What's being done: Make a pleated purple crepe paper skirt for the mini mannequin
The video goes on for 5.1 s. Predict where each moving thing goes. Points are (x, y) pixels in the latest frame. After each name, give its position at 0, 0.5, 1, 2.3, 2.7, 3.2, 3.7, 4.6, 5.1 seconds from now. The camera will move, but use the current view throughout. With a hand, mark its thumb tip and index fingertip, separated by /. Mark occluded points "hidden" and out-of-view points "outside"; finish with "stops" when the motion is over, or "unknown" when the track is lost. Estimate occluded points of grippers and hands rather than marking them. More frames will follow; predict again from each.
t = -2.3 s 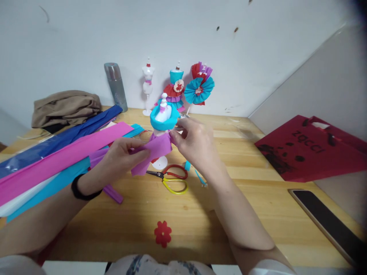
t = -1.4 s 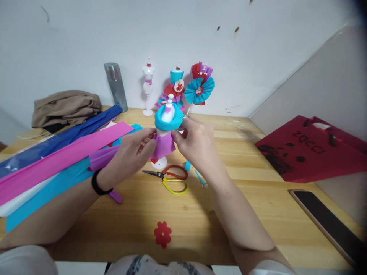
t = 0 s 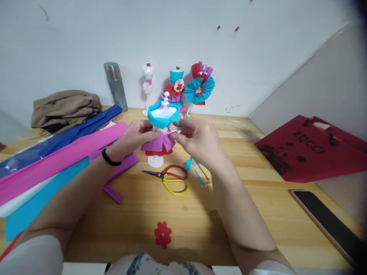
thin white tape roll: hidden (185, 116) hidden (179, 130) (183, 128) (178, 131) (181, 132) (183, 130) (182, 123)
left hand: (163, 133)/(162, 133) (163, 130)/(164, 124) (159, 134)/(166, 120) (162, 141)/(169, 122) (162, 141)/(171, 123) (161, 141)/(173, 118) (161, 142)/(172, 123) (161, 145)/(169, 127) (160, 143)/(171, 124)
right hand: (172, 133)/(169, 129) (180, 129)/(170, 130) (179, 132)/(168, 130) (187, 136)/(171, 130) (190, 134)/(174, 123) (185, 132)/(181, 129) (192, 130)/(196, 124) (194, 129)/(198, 127) (191, 147)/(187, 145)

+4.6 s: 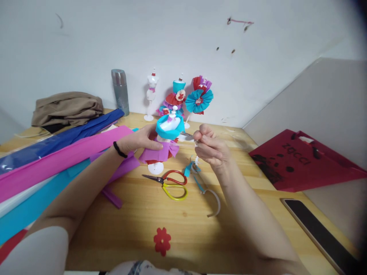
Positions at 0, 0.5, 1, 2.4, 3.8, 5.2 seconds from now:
mini mannequin with teal paper bodice: (166, 138) (166, 136) (165, 135) (162, 128) stops
pleated purple crepe paper strip: (158, 153) (159, 152) (160, 149) (158, 142) stops
scissors with red and yellow handles: (165, 182) (165, 182) (166, 182) (189, 163) (177, 154) (177, 156)
thin white tape roll: (186, 137) (187, 130) (186, 129) (180, 122) stops
left hand: (166, 150)/(173, 133) (165, 148)/(175, 130) (166, 147)/(174, 126) (161, 137)/(170, 124) stops
right hand: (197, 137)/(200, 135) (195, 153)/(190, 151) (183, 186)/(167, 176) (176, 170)/(181, 164) (166, 157)/(174, 157) (165, 160)/(174, 165)

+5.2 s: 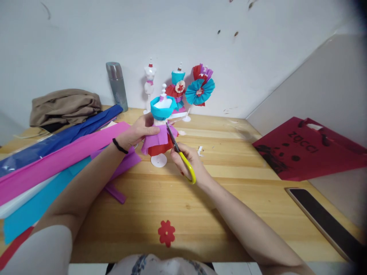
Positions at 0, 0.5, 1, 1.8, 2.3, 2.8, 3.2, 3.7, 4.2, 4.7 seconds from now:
mini mannequin with teal paper bodice: (161, 122) (162, 123) (162, 122) (161, 125) (163, 127) (161, 128) (160, 129) (160, 128) (160, 127) (159, 130)
scissors with red and yellow handles: (178, 150) (186, 147) (189, 154) (188, 170) (200, 158) (207, 145) (207, 146) (211, 146) (213, 148) (217, 133)
thin white tape roll: (180, 115) (180, 113) (180, 114) (179, 123) (182, 125) (180, 127) (179, 128) (180, 127) (184, 121) (184, 122)
left hand: (163, 130)/(169, 118) (163, 131)/(170, 119) (162, 131)/(169, 117) (160, 135)/(169, 121) (163, 136)/(171, 123) (161, 137)/(169, 124) (159, 138)/(165, 124) (160, 138)/(168, 127) (159, 137)/(167, 128) (157, 141)/(165, 128)
right hand: (165, 155)/(175, 159) (178, 148)/(177, 152) (176, 167)/(176, 153) (181, 191)/(177, 176) (197, 163)/(183, 161) (212, 131)/(187, 151) (211, 137)/(192, 151) (218, 129)/(197, 151) (225, 137)/(198, 154) (215, 118)/(193, 138)

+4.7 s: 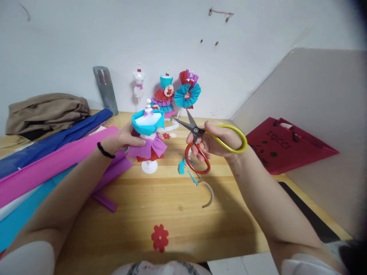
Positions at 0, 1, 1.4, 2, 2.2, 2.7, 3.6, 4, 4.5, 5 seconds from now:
mini mannequin with teal paper bodice: (149, 134) (149, 132) (148, 130) (149, 129) (148, 130) (152, 131) (158, 127) (165, 128) stops
pleated purple crepe paper strip: (147, 148) (148, 145) (147, 144) (147, 143) (146, 143) (147, 146) (150, 141) (150, 138) (150, 141) (150, 147)
scissors with red and yellow handles: (201, 136) (192, 162) (205, 168) (174, 204) stops
thin white tape roll: (171, 126) (173, 150) (184, 160) (154, 183) (154, 186) stops
left hand: (146, 145)/(154, 133) (149, 140)/(154, 129) (147, 139)/(156, 126) (149, 137)/(154, 130) (148, 137)/(156, 127) (149, 141)/(159, 128) (156, 135)/(160, 117) (150, 135)/(147, 135) (146, 141)/(137, 142) (149, 125)/(148, 132)
right hand: (199, 121)/(182, 141) (198, 160)/(181, 167) (212, 172)/(194, 175) (172, 213)/(171, 198) (183, 210)/(172, 197) (166, 148)/(166, 149) (152, 128)/(153, 122) (157, 128)/(161, 120) (159, 126)/(162, 119) (154, 127)/(158, 121)

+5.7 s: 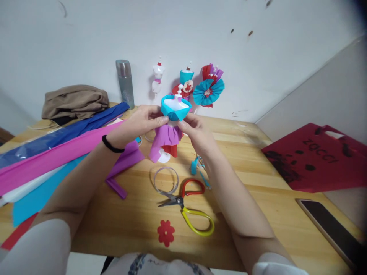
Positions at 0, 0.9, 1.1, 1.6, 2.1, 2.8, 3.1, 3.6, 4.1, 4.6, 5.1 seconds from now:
scissors with red and yellow handles: (183, 203) (183, 203) (183, 203) (182, 203) (201, 190) (210, 182) (211, 182) (215, 181) (215, 180) (224, 181) (233, 148)
thin white tape roll: (165, 180) (165, 180) (165, 180) (170, 181) (174, 184) (179, 168) (177, 171) (175, 172) (180, 170) (181, 165) (188, 173)
right hand: (172, 121)/(172, 121) (177, 153)/(181, 159) (183, 175)/(184, 182) (189, 192)/(187, 199) (204, 185)/(202, 183) (208, 180)/(210, 173) (209, 179)/(210, 173) (218, 177)/(217, 174) (216, 177)/(216, 174) (221, 177)/(223, 172) (218, 159)/(216, 144)

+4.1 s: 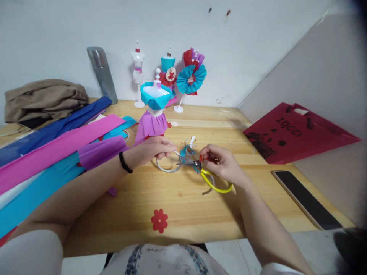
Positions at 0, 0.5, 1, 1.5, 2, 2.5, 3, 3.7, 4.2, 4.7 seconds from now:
scissors with red and yellow handles: (200, 166) (209, 165) (212, 132) (202, 145) (198, 148) (195, 156) (193, 160) (201, 145) (206, 137) (209, 135)
thin white tape roll: (169, 160) (169, 156) (177, 162) (178, 157) (179, 163) (175, 165) (173, 167) (178, 147) (180, 137) (185, 132)
left hand: (178, 148)/(174, 154) (172, 146)/(175, 146) (182, 150)/(182, 152) (181, 145)/(182, 148) (179, 151)/(181, 150) (177, 156)/(176, 157) (177, 164)/(176, 166) (183, 151)/(173, 132) (174, 140)/(173, 137) (176, 143)/(175, 149)
right hand: (203, 163)/(202, 160) (207, 162)/(209, 157) (201, 145)/(199, 131) (189, 164)/(194, 146) (189, 165)/(192, 150) (185, 167)/(189, 156) (185, 168)/(185, 160) (186, 158)/(192, 145) (190, 144)/(197, 135) (192, 140)/(200, 134)

